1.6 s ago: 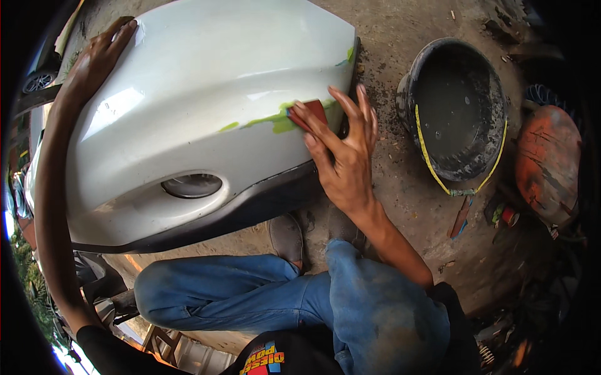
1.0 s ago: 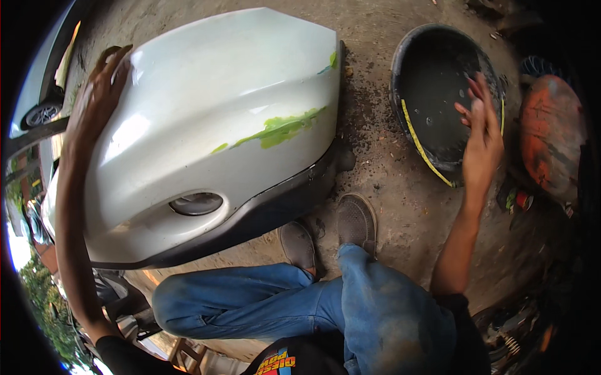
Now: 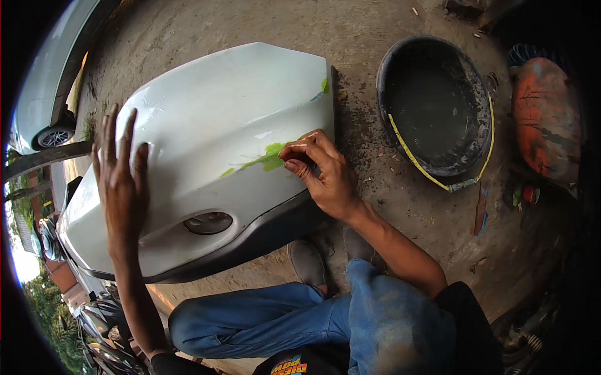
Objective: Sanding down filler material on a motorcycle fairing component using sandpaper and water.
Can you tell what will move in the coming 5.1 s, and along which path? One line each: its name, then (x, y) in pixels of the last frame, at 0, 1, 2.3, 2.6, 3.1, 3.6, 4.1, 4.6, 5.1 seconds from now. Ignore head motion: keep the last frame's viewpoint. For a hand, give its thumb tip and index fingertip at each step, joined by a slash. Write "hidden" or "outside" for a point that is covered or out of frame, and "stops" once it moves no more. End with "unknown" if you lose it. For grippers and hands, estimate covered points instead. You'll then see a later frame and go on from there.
reddish-brown sandpaper with blue backing: (297, 157) (289, 173) (272, 157) (280, 156) (303, 154) (271, 159) (281, 164) (306, 155) (295, 152)
left hand: (141, 147)/(133, 112) (135, 142)/(132, 117) (129, 148)/(136, 120) (128, 143)/(130, 116) (131, 141)/(129, 116) (122, 148)/(129, 120) stops
right hand: (288, 162)/(285, 153) (278, 166)/(287, 162) (265, 160)/(279, 159) (269, 159)/(284, 157) (280, 157)/(294, 156) (267, 156)/(276, 156) (264, 164)/(280, 159) (286, 161)/(294, 157) (286, 154)/(290, 148)

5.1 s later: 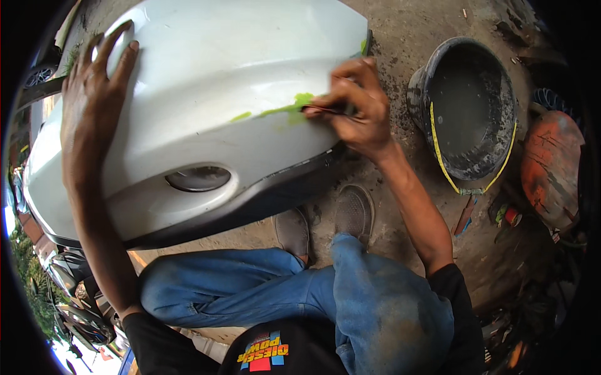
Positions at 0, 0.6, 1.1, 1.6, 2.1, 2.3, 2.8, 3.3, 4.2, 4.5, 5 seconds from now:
reddish-brown sandpaper with blue backing: (321, 111) (294, 114) (458, 120) (403, 96) (324, 104) (284, 109) (304, 108) (316, 102) (320, 114) (321, 115) (290, 118)
left hand: (106, 73)/(123, 42) (127, 56)/(121, 30) (251, 93)/(253, 46) (297, 157)/(320, 118) (92, 81)/(96, 58) (155, 53)/(154, 30) (184, 62)/(186, 32) (201, 64)/(205, 29) (203, 70)/(207, 30) stops
right hand: (308, 110)/(318, 105) (284, 122)/(298, 112) (461, 119)/(464, 111) (408, 107)/(411, 88) (318, 125)/(325, 96) (281, 135)/(277, 102) (299, 129)/(295, 99) (308, 125)/(303, 93) (309, 138)/(308, 105) (305, 137)/(301, 108) (300, 137)/(290, 107)

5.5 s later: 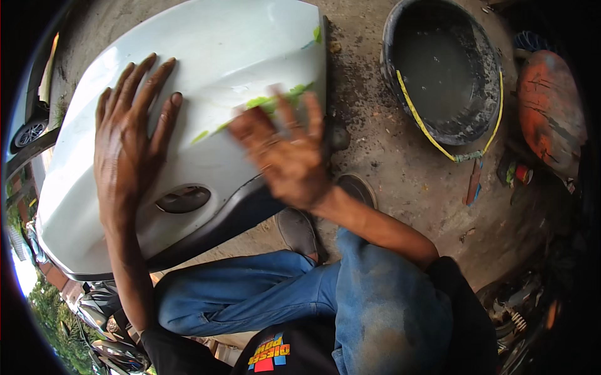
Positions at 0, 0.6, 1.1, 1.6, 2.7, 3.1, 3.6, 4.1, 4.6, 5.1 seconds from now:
reddish-brown sandpaper with blue backing: (250, 126) (281, 112) (271, 116) (272, 115) (267, 119) (318, 89) (294, 101) (356, 86) (323, 97) (312, 97)
right hand: (255, 149)/(235, 126) (267, 144)/(250, 119) (277, 134)/(262, 109) (272, 137)/(258, 115) (278, 139)/(262, 118) (310, 111)/(297, 96) (307, 108)/(298, 86) (375, 86)/(357, 73) (318, 100)/(318, 83) (313, 115)/(312, 85)

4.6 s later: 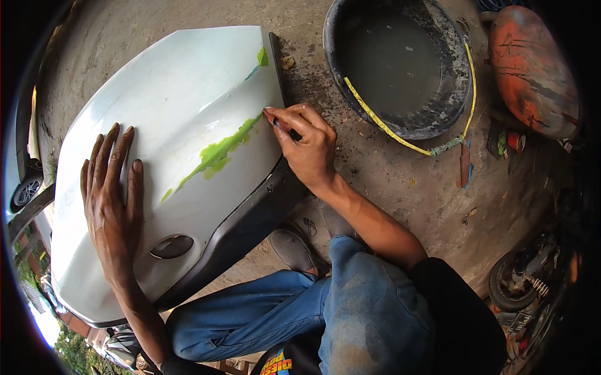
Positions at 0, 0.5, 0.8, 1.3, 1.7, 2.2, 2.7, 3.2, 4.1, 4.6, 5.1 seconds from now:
reddish-brown sandpaper with blue backing: (278, 122) (267, 125) (263, 121) (264, 117) (256, 132) (254, 129) (261, 118) (404, 71) (389, 70) (389, 61) (368, 71)
right hand: (275, 126)/(269, 109) (273, 142)/(264, 113) (269, 138)/(266, 115) (268, 136)/(270, 109) (264, 143)/(266, 116) (263, 138)/(263, 111) (266, 132)/(268, 112) (405, 66)/(407, 67) (398, 61)/(385, 65) (379, 68)/(377, 55) (360, 82)/(351, 68)

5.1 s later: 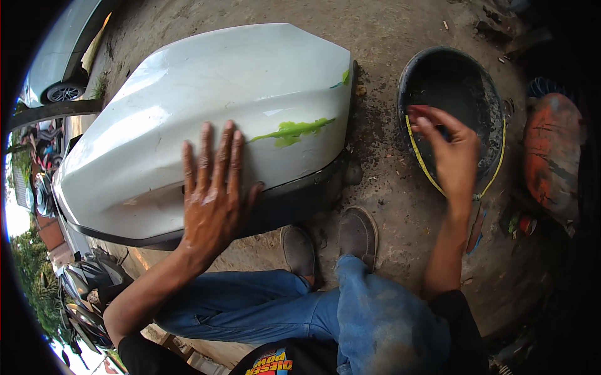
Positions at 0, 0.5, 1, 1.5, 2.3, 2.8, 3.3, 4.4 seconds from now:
reddish-brown sandpaper with blue backing: (423, 116) (335, 131) (311, 144) (311, 140) (272, 151) (318, 139) (265, 161) (264, 135)
left hand: (251, 185)/(239, 132) (263, 178)/(289, 146) (132, 124)/(133, 101) (149, 109)/(148, 88) (145, 112)/(144, 91) (145, 112)/(145, 89) (142, 114)/(142, 91) (147, 112)/(148, 89)
right hand: (414, 123)/(410, 110) (339, 145)/(333, 125) (314, 158)/(310, 138) (315, 154)/(303, 139) (301, 155)/(282, 143) (320, 151)/(308, 139) (296, 161)/(276, 153) (282, 167)/(268, 133)

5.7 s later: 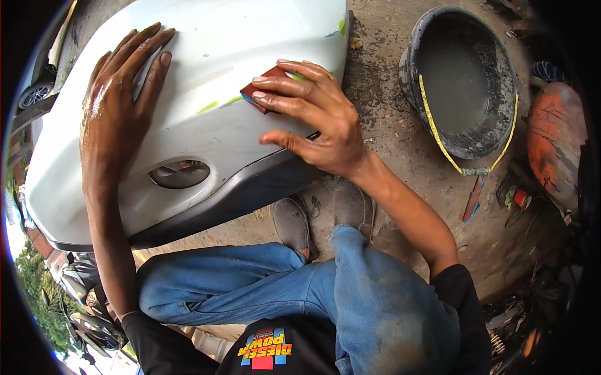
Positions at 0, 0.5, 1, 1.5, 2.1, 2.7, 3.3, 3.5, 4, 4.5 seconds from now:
reddish-brown sandpaper with blue backing: (266, 89) (281, 98) (457, 105) (470, 98) (307, 107) (331, 98) (318, 100) (316, 103) (308, 110) (316, 108)
left hand: (163, 60)/(162, 34) (166, 57)/(167, 33) (160, 69)/(169, 41) (145, 92)/(146, 56) (101, 70)/(99, 54) (100, 72)/(99, 55) unknown
right hand: (264, 139)/(257, 103) (281, 93)/(297, 65) (455, 104)/(457, 95) (457, 91)/(459, 90) (295, 104)/(301, 95) (330, 92)/(327, 84) (317, 97)/(314, 77) (315, 97)/(321, 84) (305, 98)/(307, 93) (306, 94)/(316, 93)

